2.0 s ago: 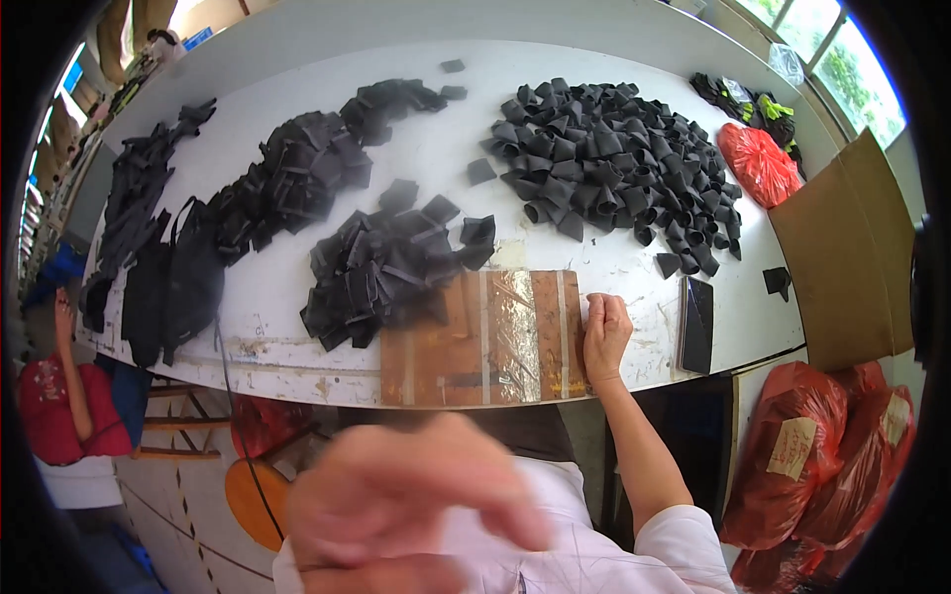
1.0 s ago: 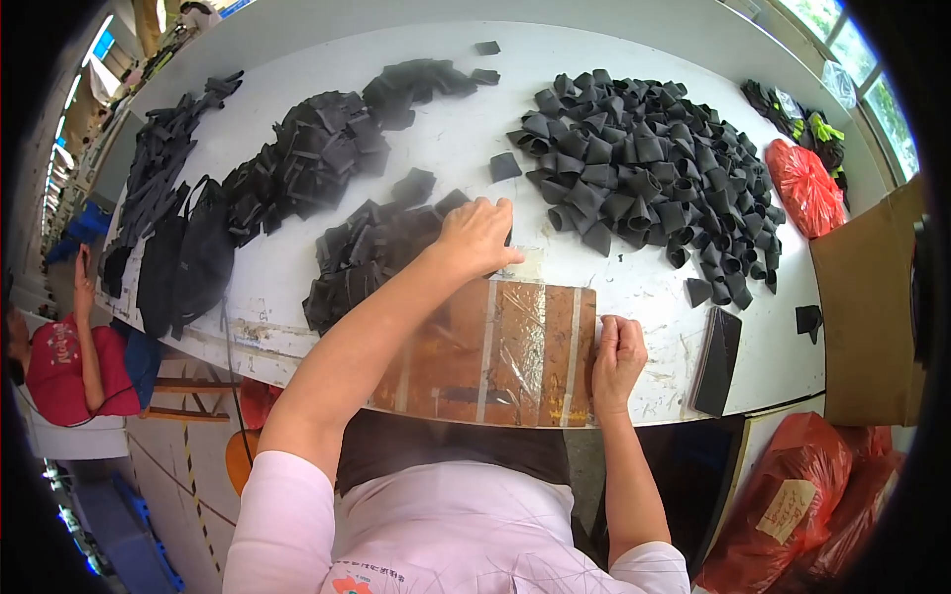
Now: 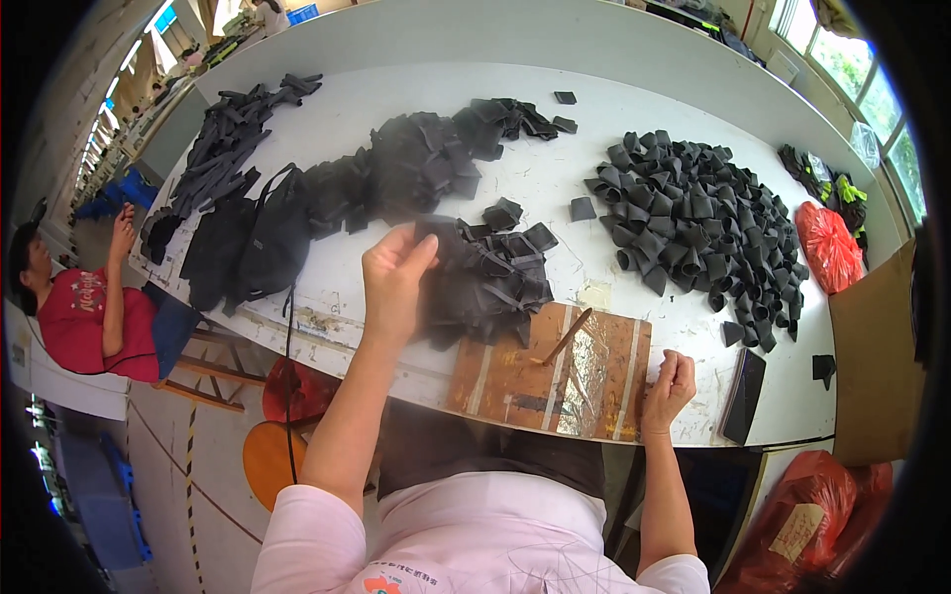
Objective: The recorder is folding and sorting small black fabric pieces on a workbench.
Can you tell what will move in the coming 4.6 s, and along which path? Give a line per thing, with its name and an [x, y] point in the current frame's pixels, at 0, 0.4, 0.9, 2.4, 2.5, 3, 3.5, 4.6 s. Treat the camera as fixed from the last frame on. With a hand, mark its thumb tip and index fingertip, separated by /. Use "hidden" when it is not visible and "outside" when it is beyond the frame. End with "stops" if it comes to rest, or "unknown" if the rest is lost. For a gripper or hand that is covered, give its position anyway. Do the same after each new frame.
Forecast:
small black fabric sleeve: [434, 238] [528, 401] [529, 398] [534, 403] [539, 398] [565, 325] [583, 322] [599, 296]
left hand: [435, 242]/[441, 235] [524, 411]/[529, 366] [504, 395]/[498, 378] [524, 397]/[526, 377] [520, 386]/[523, 375] [544, 306]/[552, 289] [579, 316]/[597, 293] [530, 313]/[531, 297]
right hand: [672, 354]/[665, 358] [521, 418]/[527, 407] [532, 415]/[543, 415] [548, 407]/[545, 408] [563, 396]/[550, 407] [579, 294]/[572, 328] [579, 334]/[600, 307] [610, 317]/[619, 319]

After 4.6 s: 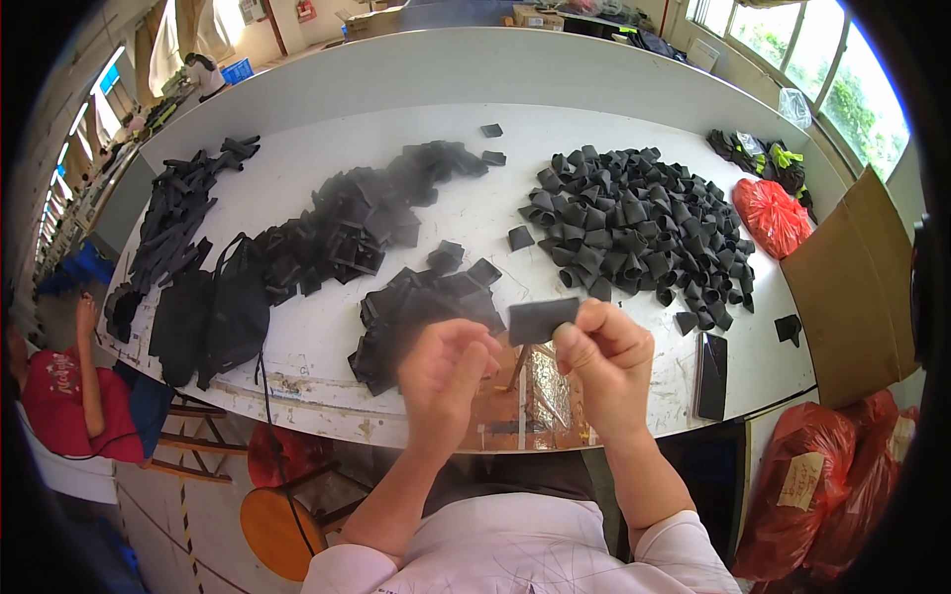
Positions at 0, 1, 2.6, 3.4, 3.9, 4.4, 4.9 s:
small black fabric sleeve: [542, 321] [529, 399] [536, 243] stops
small black fabric sleeve: hidden hidden [504, 407] [501, 407] [508, 422] [524, 410] [519, 359]
left hand: [483, 347]/[481, 333] [515, 410]/[514, 406] [472, 409]/[479, 407] [500, 424]/[495, 418] [504, 430]/[501, 408] [496, 396]/[498, 383] [498, 337]/[488, 304]
right hand: [555, 337]/[564, 338] [538, 414]/[540, 401] [522, 433]/[517, 410] [505, 424]/[506, 412] [521, 416]/[520, 412] [543, 369]/[539, 398] [535, 326]/[532, 332]

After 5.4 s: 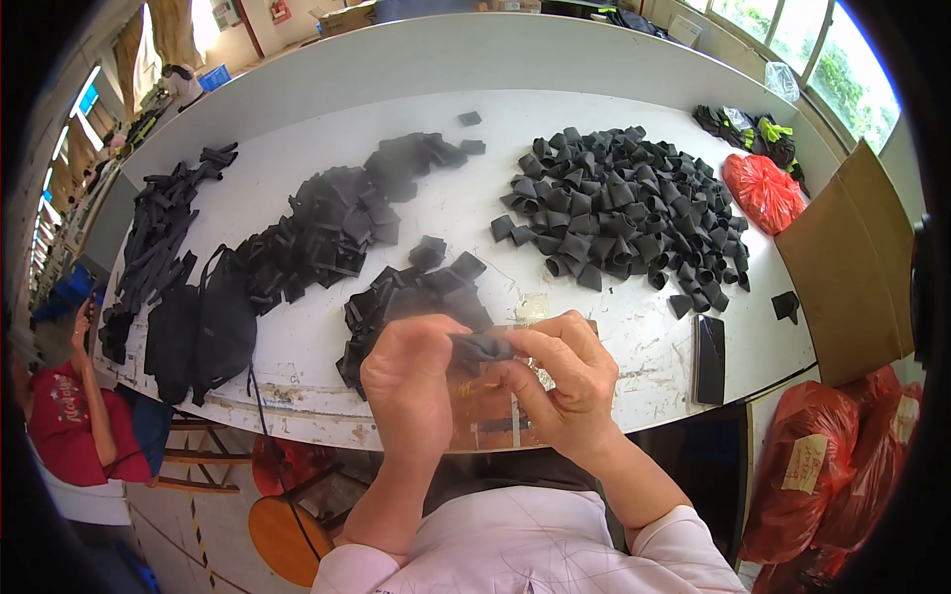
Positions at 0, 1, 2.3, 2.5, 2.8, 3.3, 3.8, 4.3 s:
small black fabric sleeve: [480, 347] [560, 343] hidden hidden hidden hidden hidden hidden
small black fabric sleeve: [467, 267] [467, 267] hidden hidden hidden [458, 347] [517, 435] [510, 423]
left hand: [449, 339]/[451, 340] [478, 382]/[466, 356] [470, 266]/[462, 257] [469, 268]/[469, 264] [478, 273]/[477, 268] [439, 339]/[442, 325] [491, 437]/[495, 419] [498, 425]/[498, 422]
right hand: [498, 370]/[512, 341] [581, 348]/[571, 358] [600, 336]/[599, 334] [595, 375]/[593, 374] [565, 382]/[562, 384] [527, 422]/[526, 415] [518, 410]/[513, 412] [517, 409]/[530, 402]

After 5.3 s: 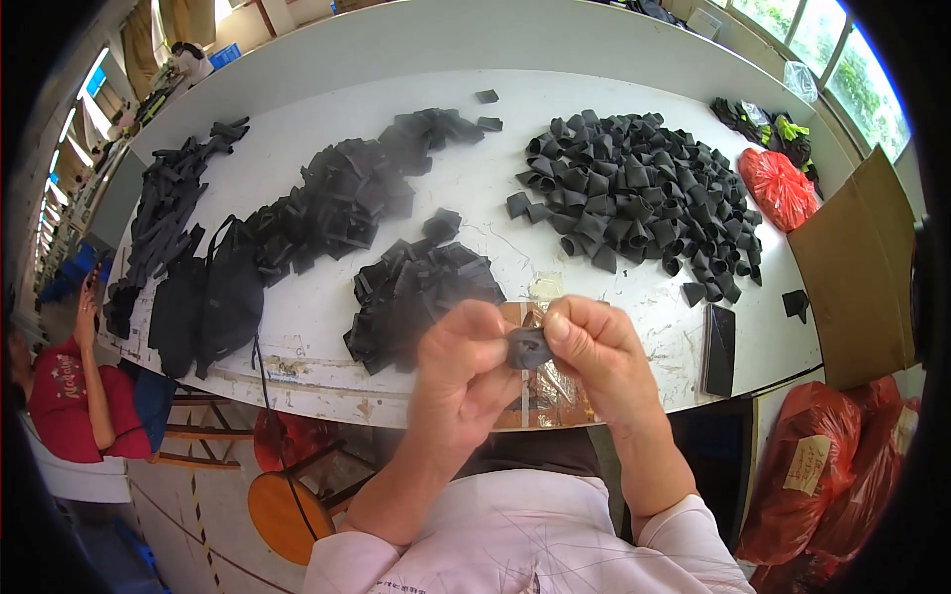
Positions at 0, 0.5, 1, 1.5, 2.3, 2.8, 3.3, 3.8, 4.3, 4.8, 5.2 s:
small black fabric sleeve: [528, 349] [526, 330] [503, 324] [513, 323] hidden hidden hidden hidden hidden hidden hidden
small black fabric sleeve: hidden hidden hidden hidden [441, 232] [427, 306] [464, 364] [503, 430] [511, 399] [514, 397] [518, 383]
left hand: [492, 343]/[500, 325] [522, 324]/[518, 290] [463, 323]/[473, 310] [469, 296]/[476, 291] [447, 241]/[440, 237] [413, 303]/[410, 296] [437, 369]/[433, 363] [485, 399]/[499, 396] [502, 414]/[499, 410] [500, 410]/[494, 396] [500, 385]/[503, 358]
right hand: [547, 320]/[540, 348] [535, 330]/[540, 307] [526, 338]/[534, 317] [564, 307]/[565, 304] [566, 390]/[560, 396] [506, 414]/[507, 418] [486, 398]/[481, 399] [525, 417]/[517, 411] [522, 404]/[531, 389] [526, 395]/[523, 391] [537, 365]/[531, 392]

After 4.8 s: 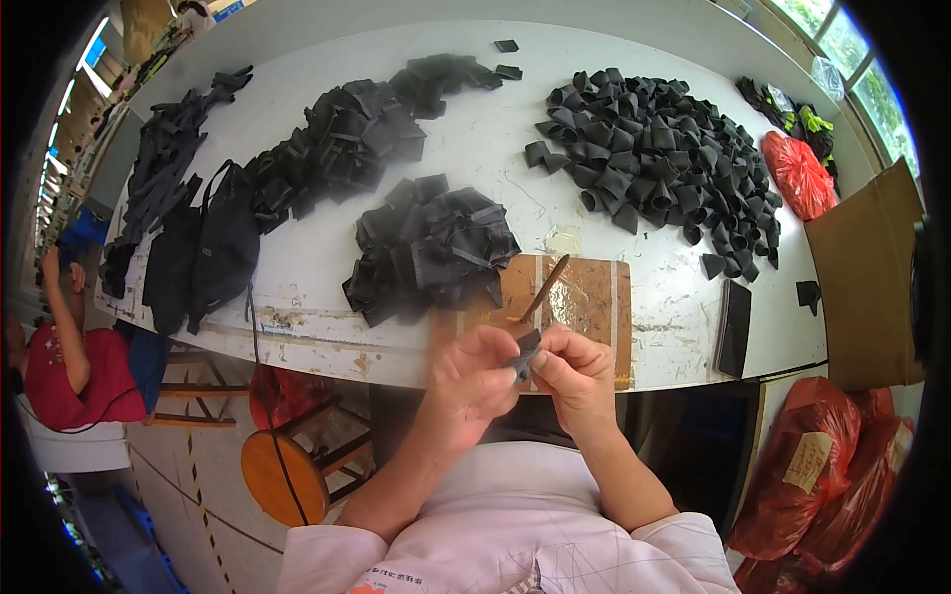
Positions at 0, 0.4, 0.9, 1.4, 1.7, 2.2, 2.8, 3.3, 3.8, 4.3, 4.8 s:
small black fabric sleeve: [526, 356] [535, 341] [542, 276] [535, 274] [528, 274] [532, 271] [563, 280] [545, 277] hidden hidden hidden
small black fabric sleeve: hidden hidden hidden hidden hidden hidden hidden hidden hidden [454, 292] [523, 358]
left hand: [511, 370]/[505, 354] [514, 342]/[520, 311] [511, 263]/[506, 224] [503, 262]/[511, 250] [497, 269]/[505, 256] [516, 267]/[521, 253] [530, 262]/[552, 252] [526, 264]/[522, 262] [443, 260]/[415, 243] [444, 298]/[442, 290] [491, 352]/[497, 344]
right hand: [538, 355]/[535, 351] [558, 321]/[549, 352] [558, 244]/[553, 276] [533, 308]/[556, 265] [534, 287]/[551, 277] [532, 294]/[552, 282] [543, 293]/[555, 279] [536, 293]/[555, 282] [613, 276]/[588, 286] [521, 340]/[503, 356] [532, 340]/[513, 340]

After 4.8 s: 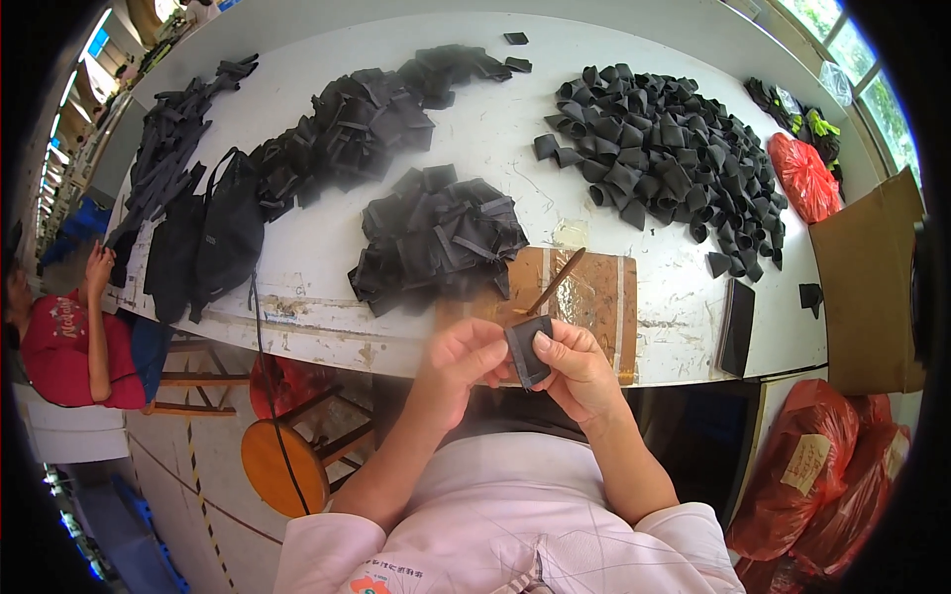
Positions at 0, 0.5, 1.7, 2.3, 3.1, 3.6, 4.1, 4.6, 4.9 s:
small black fabric sleeve: [530, 350] [518, 347] [561, 298] [565, 279] [523, 271] [548, 277] [680, 146] hidden hidden
small black fabric sleeve: hidden hidden hidden hidden hidden hidden hidden [483, 278] [473, 298]
left hand: [500, 345]/[504, 337] [505, 354]/[504, 353] [521, 281]/[537, 263] [558, 267]/[561, 249] [534, 265]/[536, 245] [540, 272]/[538, 268] [510, 289]/[502, 272] [463, 272]/[462, 264] [445, 288]/[445, 278]
right hand: [541, 333]/[522, 333] [522, 354]/[533, 336] [582, 260]/[572, 290] [554, 304]/[578, 254] [553, 289]/[568, 274] [547, 295]/[559, 278] [661, 205]/[632, 205] [534, 359]/[533, 369] [509, 364]/[513, 365]

